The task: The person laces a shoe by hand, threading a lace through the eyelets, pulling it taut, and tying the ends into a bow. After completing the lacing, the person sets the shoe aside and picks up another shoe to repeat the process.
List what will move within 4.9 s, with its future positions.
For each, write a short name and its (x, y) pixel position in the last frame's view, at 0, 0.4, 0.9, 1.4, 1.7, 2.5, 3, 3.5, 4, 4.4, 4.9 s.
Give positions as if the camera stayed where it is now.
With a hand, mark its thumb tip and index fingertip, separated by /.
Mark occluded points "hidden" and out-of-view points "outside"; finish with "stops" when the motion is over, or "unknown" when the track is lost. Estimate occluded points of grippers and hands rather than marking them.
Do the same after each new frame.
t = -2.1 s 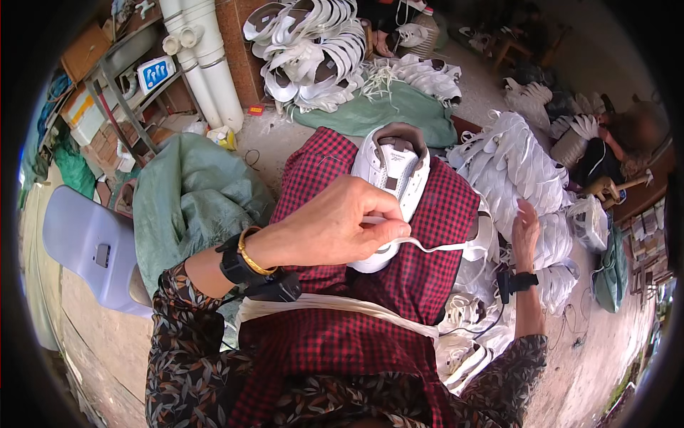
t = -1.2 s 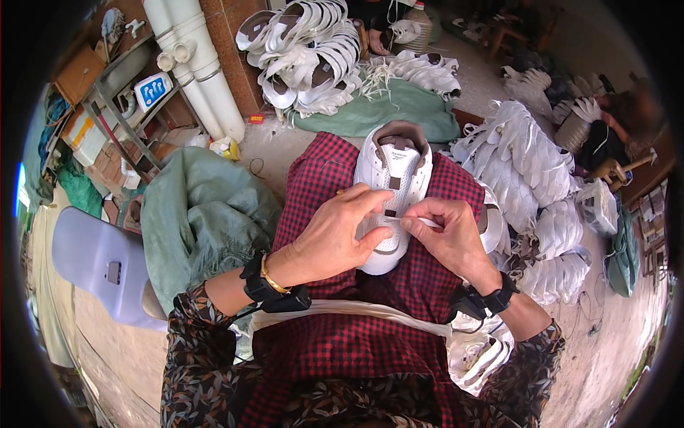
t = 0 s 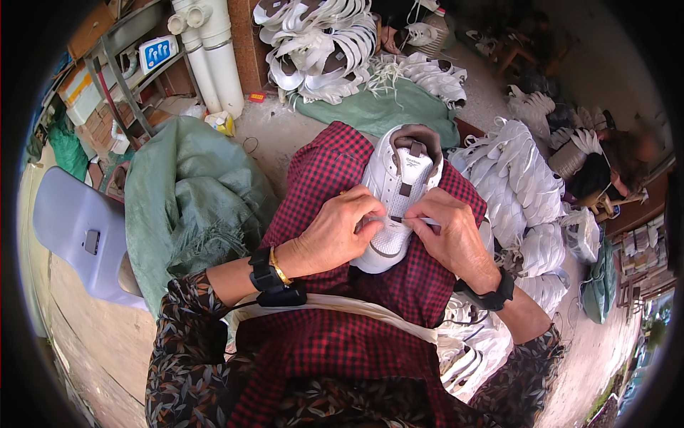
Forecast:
white flat shoelace: (400, 220) (392, 218) (353, 204) (349, 208) (397, 217) stops
left hand: (378, 224)/(379, 215) (383, 221)/(382, 214) (216, 173)/(217, 173) (203, 107)/(207, 87) (379, 229)/(384, 209) (164, 149)/(163, 145) (97, 152)/(96, 146) (318, 139)/(331, 129) (363, 208)/(375, 203) (370, 210)/(372, 206) (364, 210)/(383, 200)
right hand: (412, 221)/(415, 214) (405, 224)/(407, 217) (411, 236)/(411, 210) (423, 233)/(425, 224) (457, 241)/(460, 237) (577, 285)/(575, 288) (593, 302)/(596, 299) (433, 200)/(434, 199) (418, 231)/(424, 228) (408, 220)/(412, 218) (422, 214)/(406, 201)

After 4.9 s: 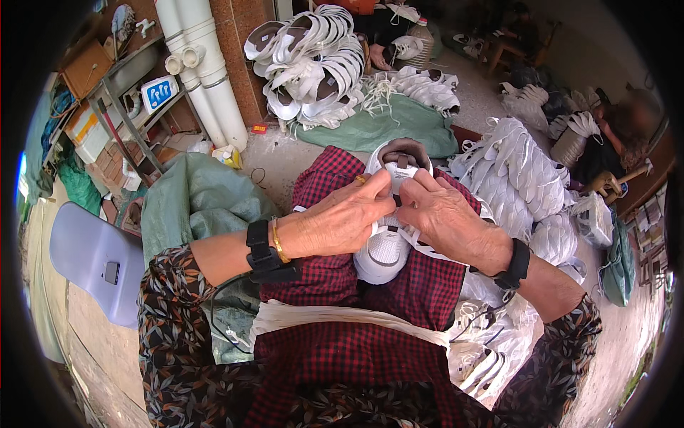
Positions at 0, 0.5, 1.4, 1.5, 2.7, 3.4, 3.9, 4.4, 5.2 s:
white sneaker: (391, 211) (395, 211) (381, 215) (384, 216) (392, 213) (390, 210) (390, 225) (408, 213) (379, 224)
white flat shoelace: (391, 228) (393, 223) (398, 241) (401, 242) (396, 234) (395, 229) (401, 230) (378, 213) (371, 223)
left hand: (364, 225)/(380, 214) (365, 221)/(372, 214) (355, 195)/(367, 186) (364, 180)/(373, 168) (394, 193)/(392, 193) (383, 174)/(381, 172) (410, 189)/(412, 190) (430, 53)/(431, 74) (425, 100)/(429, 112)
right hand: (419, 222)/(403, 212) (429, 225)/(419, 219) (417, 156)/(420, 133) (413, 162)/(416, 139) (404, 226)/(406, 222) (407, 168)/(407, 173) (419, 171)/(413, 173) (392, 160)/(386, 156) (391, 221)/(387, 204)

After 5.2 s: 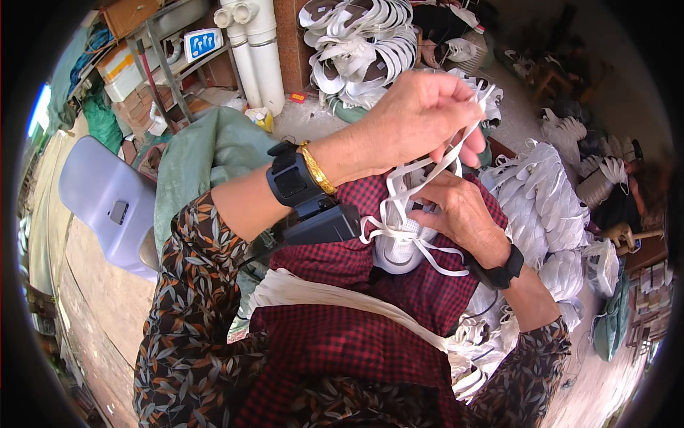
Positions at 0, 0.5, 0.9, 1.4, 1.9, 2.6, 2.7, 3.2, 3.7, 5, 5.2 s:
white sneaker: (404, 217) (416, 209) (416, 209) (418, 211) (416, 207) (424, 204) (422, 206) (421, 208) (417, 207) stops
white flat shoelace: (404, 214) (420, 199) (429, 219) (418, 214) (414, 218) (431, 187) (429, 189) (427, 192) (424, 195) (431, 163) (431, 165)
right hand: (417, 217)/(416, 199) (436, 211)/(409, 187) (455, 150)/(446, 167) (428, 144)/(427, 158) (428, 139)/(425, 154) (418, 137)/(413, 151) (417, 136)/(410, 149) (419, 134)/(410, 147) (418, 133)/(410, 148) (423, 45)/(424, 56) (426, 72)/(425, 86)

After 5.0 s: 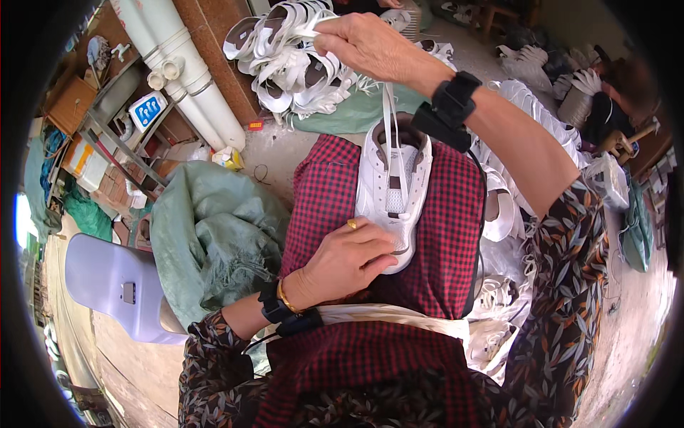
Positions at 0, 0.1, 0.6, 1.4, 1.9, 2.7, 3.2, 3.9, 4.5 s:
white flat shoelace: (392, 144) (389, 149) (421, 162) (456, 182) (422, 156) (407, 197) (399, 198) (401, 199) (402, 203)
left hand: (394, 258)/(400, 244) (379, 228)/(379, 222) (393, 220)/(380, 205) (391, 212)/(394, 200) (406, 205)/(411, 195) (247, 147)/(261, 145) (335, 181)/(330, 161) (386, 213)/(393, 180) (321, 196)/(324, 184)
right hand: (339, 30)/(347, 39) (347, 56)/(357, 70) (481, 12)/(454, 30) unknown

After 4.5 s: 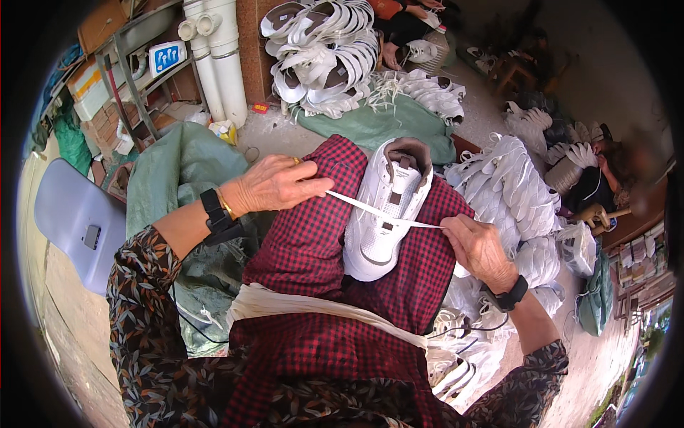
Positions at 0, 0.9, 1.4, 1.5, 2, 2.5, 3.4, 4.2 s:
left hand: (315, 195)/(321, 184) (111, 137)/(115, 127) (360, 197)/(366, 201) (365, 194)/(370, 197) (345, 193)/(366, 191) (357, 202)/(369, 196) (359, 207)/(363, 204) (365, 205)/(368, 200)
right hand: (449, 233)/(448, 226) (598, 263)/(596, 254) (416, 206)/(408, 196) (418, 201)/(408, 194) (435, 221)/(432, 211) (410, 226)/(411, 217) (409, 230)/(411, 221) (406, 221)/(406, 202)

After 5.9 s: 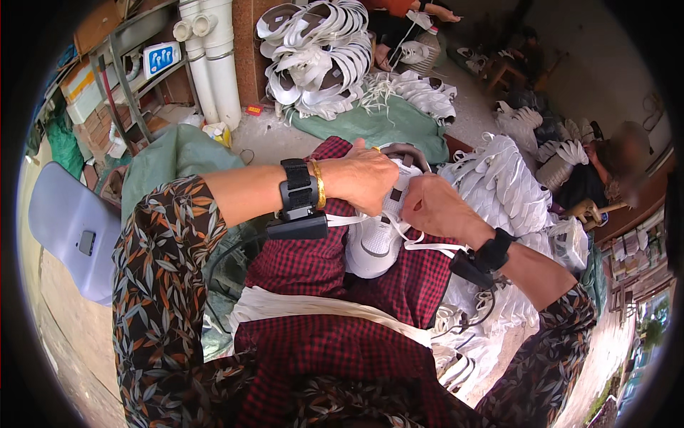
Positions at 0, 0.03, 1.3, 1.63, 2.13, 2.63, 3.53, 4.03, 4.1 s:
white flat shoelace: (390, 221) (392, 221) (396, 219) (393, 212) (382, 202) (391, 210) (389, 211) (392, 207) (390, 202)
left hand: (369, 199)/(362, 194) (369, 200)/(363, 194) (406, 180)/(406, 187) (387, 174)/(383, 182) (225, 112)/(225, 116) (353, 232)/(357, 207) (353, 225)/(355, 217) (354, 192)/(358, 181) (356, 198)/(361, 186)
right hand: (407, 214)/(412, 212) (405, 204)/(410, 206) (403, 202)/(405, 192) (412, 186)/(417, 182) (512, 151)/(509, 149) (463, 202)/(466, 188) (407, 256)/(413, 247) (428, 205)/(433, 217) (446, 186)/(448, 208)

